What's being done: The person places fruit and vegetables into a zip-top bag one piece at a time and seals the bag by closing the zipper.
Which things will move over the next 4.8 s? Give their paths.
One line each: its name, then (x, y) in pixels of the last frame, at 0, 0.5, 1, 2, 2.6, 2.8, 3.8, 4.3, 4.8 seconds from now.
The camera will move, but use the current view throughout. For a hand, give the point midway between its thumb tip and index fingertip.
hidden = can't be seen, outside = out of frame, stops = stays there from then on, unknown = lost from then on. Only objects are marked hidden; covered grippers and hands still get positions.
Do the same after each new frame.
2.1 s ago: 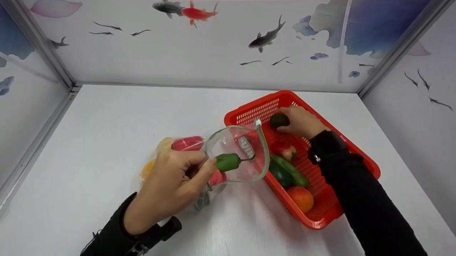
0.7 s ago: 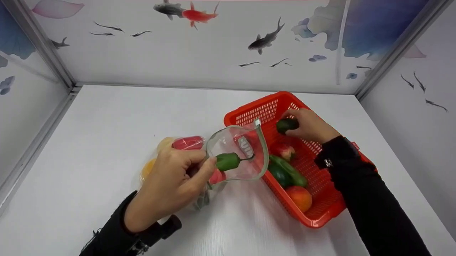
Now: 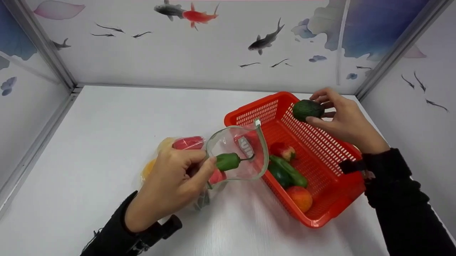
bumpy dark green avocado: (307, 110) (285, 123) (234, 154) (218, 153) (213, 152) stops
red strawberry with green cap: (283, 151) (283, 151) (283, 151) (283, 151) (283, 151) (283, 151) (281, 149) (285, 143) (292, 128)
right hand: (310, 112) (292, 127) (244, 157) (214, 163) (240, 154) (267, 133) (285, 150) (289, 145) (296, 129)

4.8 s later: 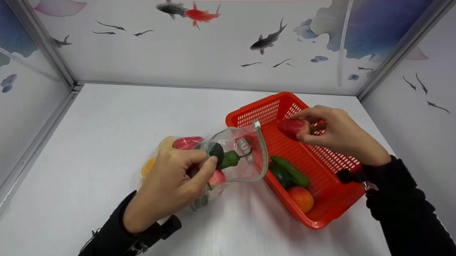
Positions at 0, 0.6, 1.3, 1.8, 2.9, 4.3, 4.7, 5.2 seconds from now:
red strawberry with green cap: (294, 129) (250, 156) (232, 172) stops
long green pepper: (291, 171) (291, 171) (291, 171) (291, 171) (291, 171) (282, 153) (289, 144) (297, 132)
right hand: (298, 130) (259, 156) (233, 177) (236, 175) (299, 161) (293, 154) (304, 139) (319, 130)

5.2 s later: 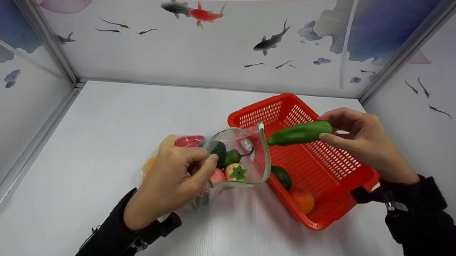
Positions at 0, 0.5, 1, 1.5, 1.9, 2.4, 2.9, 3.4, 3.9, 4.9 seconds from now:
long green pepper: (301, 133) (266, 151) (228, 168) (221, 170) stops
red bell pepper: hidden hidden hidden (252, 134) (252, 134) (252, 134) (252, 134) (254, 137) (266, 139) (282, 144)
right hand: (321, 131) (292, 146) (235, 167) (217, 175) (224, 169) (277, 131) (266, 129) (255, 140) (263, 143) (290, 144)

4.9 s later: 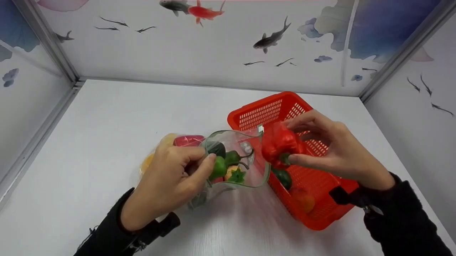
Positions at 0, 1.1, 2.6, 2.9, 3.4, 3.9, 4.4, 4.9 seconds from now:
clear zip-top bag with green zipper: (207, 164) (203, 163) (194, 143) (174, 129) (205, 147) stops
bumpy dark green avocado: (216, 149) hidden (173, 138) (151, 122) hidden hidden hidden hidden
red strawberry with green cap: (234, 174) hidden hidden (204, 121) (226, 166) (229, 170) stops
long green pepper: (219, 167) (219, 167) (187, 144) (167, 134) (217, 172) (220, 175) stops
red bell pepper: (281, 145) (231, 161) (199, 110) (177, 97) (219, 141) (228, 145) stops
left hand: (205, 168) (213, 171) (130, 134) (114, 133) (208, 168) (216, 170) stops
right hand: (290, 143) (250, 160) (242, 82) (225, 80) (256, 135) (265, 144) (279, 160) (277, 176)

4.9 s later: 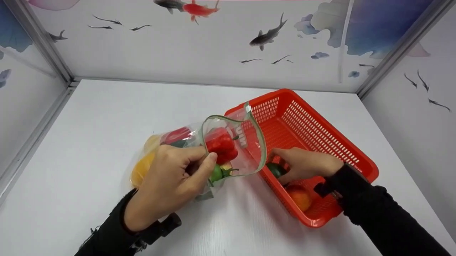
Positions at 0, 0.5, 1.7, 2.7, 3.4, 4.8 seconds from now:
clear zip-top bag with green zipper: (203, 148) (202, 148) (193, 147) (200, 151) stops
smooth dark green lime: (276, 171) (282, 155) (218, 166) (210, 152) stops
orange-red peach: (299, 199) (299, 199) (299, 199) (299, 199) (299, 196) (250, 148)
right hand: (275, 174) (284, 156) (217, 172) (292, 173) (297, 200) (262, 149)

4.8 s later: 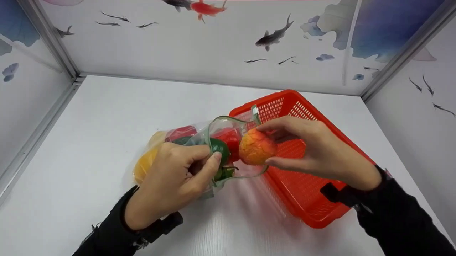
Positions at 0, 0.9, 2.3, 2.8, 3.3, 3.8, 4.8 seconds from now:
clear zip-top bag with green zipper: (204, 149) (204, 149) (195, 137) (194, 129) (199, 140) (196, 141) (203, 103)
long green pepper: (219, 174) (219, 174) hidden (175, 127) (180, 138) (184, 126) (191, 103)
red bell pepper: (229, 142) (229, 142) (218, 117) (225, 113) (235, 126) (229, 134) (238, 94)
smooth dark green lime: (219, 151) (219, 151) (183, 124) (183, 101) (193, 117) (183, 116) (190, 79)
orange-red peach: (257, 147) (238, 163) (214, 140) (208, 117) (216, 136) (205, 131) (216, 87)
left hand: (213, 168) (210, 165) (158, 121) (153, 106) (154, 132) (141, 126) (147, 74)
right hand: (268, 148) (254, 143) (248, 108) (257, 104) (270, 124) (264, 135) (267, 86)

